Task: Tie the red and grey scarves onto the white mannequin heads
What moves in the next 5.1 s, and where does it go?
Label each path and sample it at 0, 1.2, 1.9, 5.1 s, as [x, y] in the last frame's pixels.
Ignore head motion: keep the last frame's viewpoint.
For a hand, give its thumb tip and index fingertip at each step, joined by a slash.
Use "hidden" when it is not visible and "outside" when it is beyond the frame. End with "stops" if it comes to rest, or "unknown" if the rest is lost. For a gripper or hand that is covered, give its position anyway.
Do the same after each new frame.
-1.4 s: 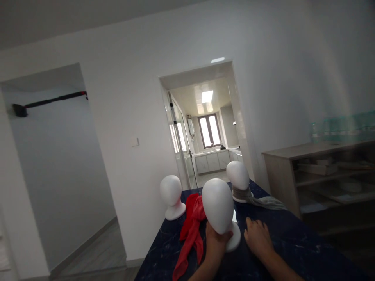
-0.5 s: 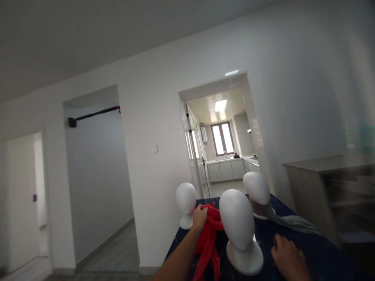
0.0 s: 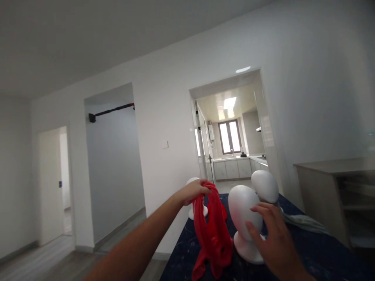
light red sheer scarf: [211, 226] [284, 221] [284, 201] [240, 260]
left hand: [212, 194]/[214, 190] [226, 185]/[236, 184] [219, 187]/[223, 181] [243, 248]/[244, 246]
right hand: [249, 220]/[252, 206] [273, 201]/[275, 223] [285, 203]/[295, 213] [244, 244]/[245, 236]

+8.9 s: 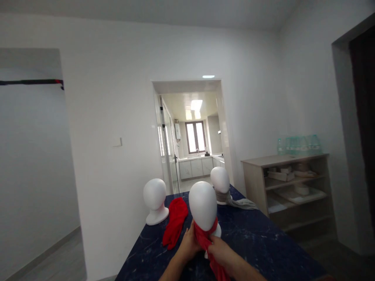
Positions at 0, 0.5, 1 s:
light red sheer scarf: [207, 242] [225, 234] [243, 233]
left hand: [209, 246]/[200, 216] [209, 247]/[200, 218] [207, 239]/[201, 215]
right hand: [207, 250]/[202, 243] [227, 230]/[222, 211] [205, 225]/[215, 208]

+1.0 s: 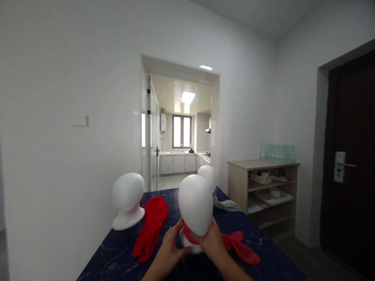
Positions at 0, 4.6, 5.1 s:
white mannequin head: [196, 208] [221, 194] [221, 194]
light red sheer scarf: [231, 242] [236, 221] [236, 221]
deep red scarf: [151, 226] [190, 252] [185, 241]
right hand: [190, 233]/[202, 212] [260, 235]/[265, 237] [260, 233]/[261, 238]

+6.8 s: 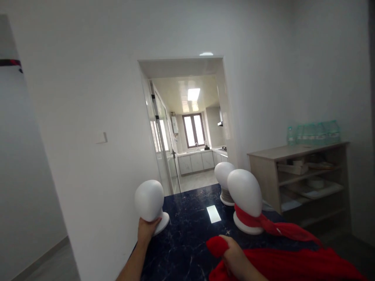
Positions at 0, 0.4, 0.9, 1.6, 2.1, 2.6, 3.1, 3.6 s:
white mannequin head: [150, 203] [180, 210] [215, 238] hidden hidden hidden hidden hidden
deep red scarf: [272, 264] [285, 267] [324, 243] outside outside outside outside outside
left hand: [161, 217]/[152, 212] [192, 231]/[180, 221] [226, 266]/[206, 244] [243, 279]/[224, 229] [208, 265]/[225, 271] outside outside [173, 236]/[163, 269]
right hand: [212, 244]/[218, 251] [219, 235]/[223, 246] [285, 156]/[293, 163] [235, 262]/[229, 268] [230, 271]/[223, 275] outside outside/[233, 279] outside

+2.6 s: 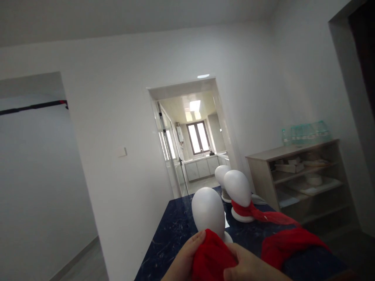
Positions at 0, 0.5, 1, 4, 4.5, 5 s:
deep red scarf: [214, 259] [224, 260] [222, 245] [259, 254] [256, 252] [254, 252]
left hand: [207, 233]/[216, 236] outside/[218, 260] [180, 209]/[175, 225] [225, 251]/[222, 241] [214, 257]/[217, 244] unknown
right hand: [228, 274]/[208, 259] [227, 243]/[218, 236] [244, 276]/[232, 268] [218, 255]/[220, 256] [230, 249]/[226, 248] [233, 247]/[230, 249]

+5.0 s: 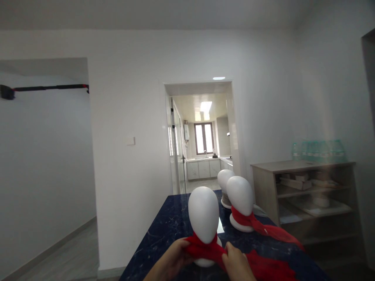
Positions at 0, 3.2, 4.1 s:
white mannequin head: [203, 217] [205, 225] [212, 225]
deep red scarf: [249, 263] [270, 252] [265, 254]
right hand: [228, 254]/[224, 255] [305, 254]/[305, 253] [209, 255]/[218, 232]

